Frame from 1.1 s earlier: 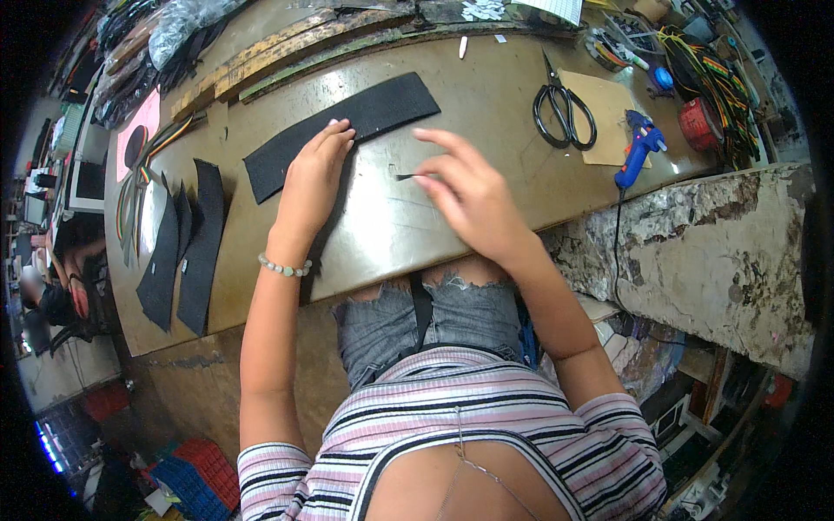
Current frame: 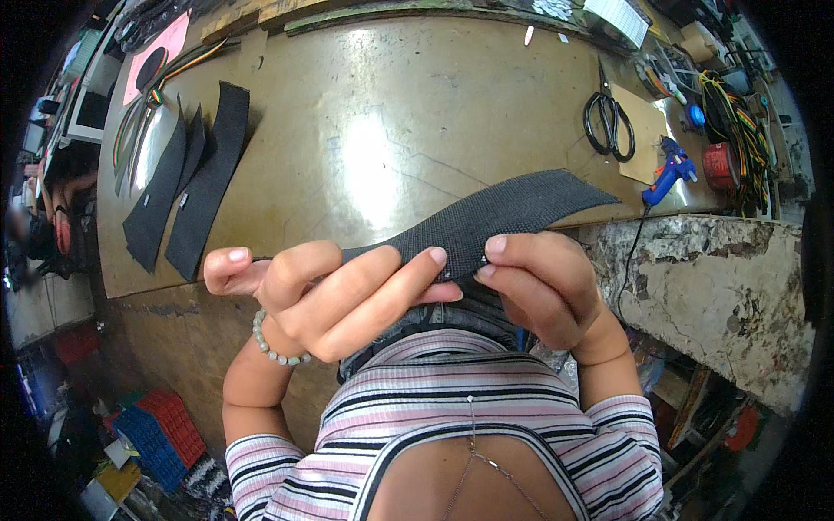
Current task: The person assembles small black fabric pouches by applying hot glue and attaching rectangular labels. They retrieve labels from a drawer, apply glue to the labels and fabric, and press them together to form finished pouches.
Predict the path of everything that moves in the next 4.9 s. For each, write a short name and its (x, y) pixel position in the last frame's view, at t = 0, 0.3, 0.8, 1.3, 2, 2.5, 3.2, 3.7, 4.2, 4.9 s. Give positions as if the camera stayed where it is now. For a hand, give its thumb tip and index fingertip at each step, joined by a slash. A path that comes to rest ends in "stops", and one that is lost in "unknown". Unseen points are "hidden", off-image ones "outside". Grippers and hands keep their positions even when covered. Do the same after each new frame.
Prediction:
black fabric strip: (450, 234) (450, 232) (459, 238) (418, 224) (412, 230) (417, 232) (412, 235) (406, 238) (371, 253) (225, 172)
small rectangular label: (483, 260) (483, 249) (474, 250) (429, 192) (428, 192) (437, 192) (427, 199) hidden hidden (219, 158)
left hand: (433, 281)/(419, 256) (427, 273)/(433, 248) (426, 273)/(424, 248) (411, 193)/(403, 184) (416, 198)/(410, 189) (426, 200)/(415, 190) (414, 204)/(407, 199) (426, 207)/(417, 199) (420, 216)/(407, 202) (237, 206)/(187, 191)
right hand: (491, 296)/(480, 264) (491, 287)/(481, 254) (482, 275)/(480, 252) (446, 196)/(444, 182) (443, 189)/(444, 186) (445, 199)/(445, 193) (436, 203)/(434, 197) (439, 196)/(441, 192) (438, 201)/(419, 182) (469, 155)/(462, 149)

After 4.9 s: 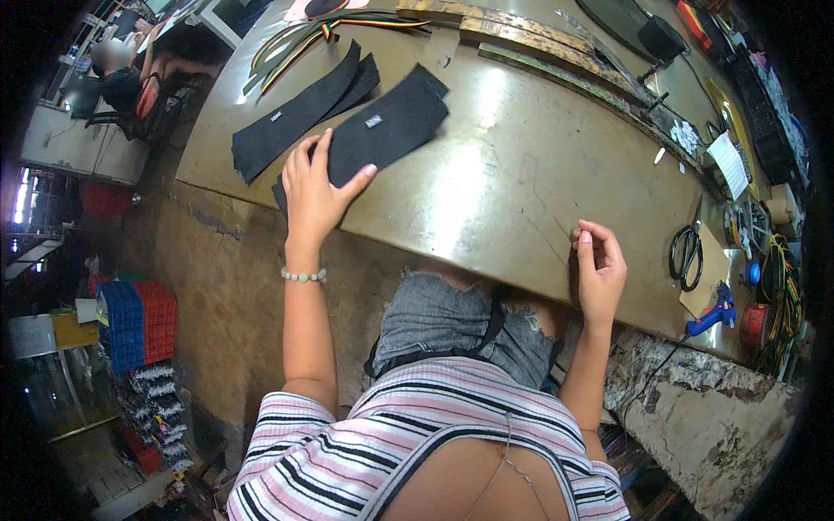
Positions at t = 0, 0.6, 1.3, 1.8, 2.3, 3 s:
black fabric strip: (375, 137) (488, 178) (489, 198) (570, 120) (520, 167) (689, 31)
small rectangular label: (373, 121) (497, 150) (498, 163) hidden hidden hidden
left hand: (368, 172)/(327, 131) (449, 224)/(430, 147) (500, 178)/(481, 158) (507, 131)/(527, 124) (472, 202)/(493, 137) (753, 87)/(730, 41)
right hand: (582, 234)/(578, 226) (555, 179)/(558, 191) (555, 184)/(564, 169) (586, 177)/(585, 158) (523, 214)/(548, 178) (724, 72)/(734, 78)

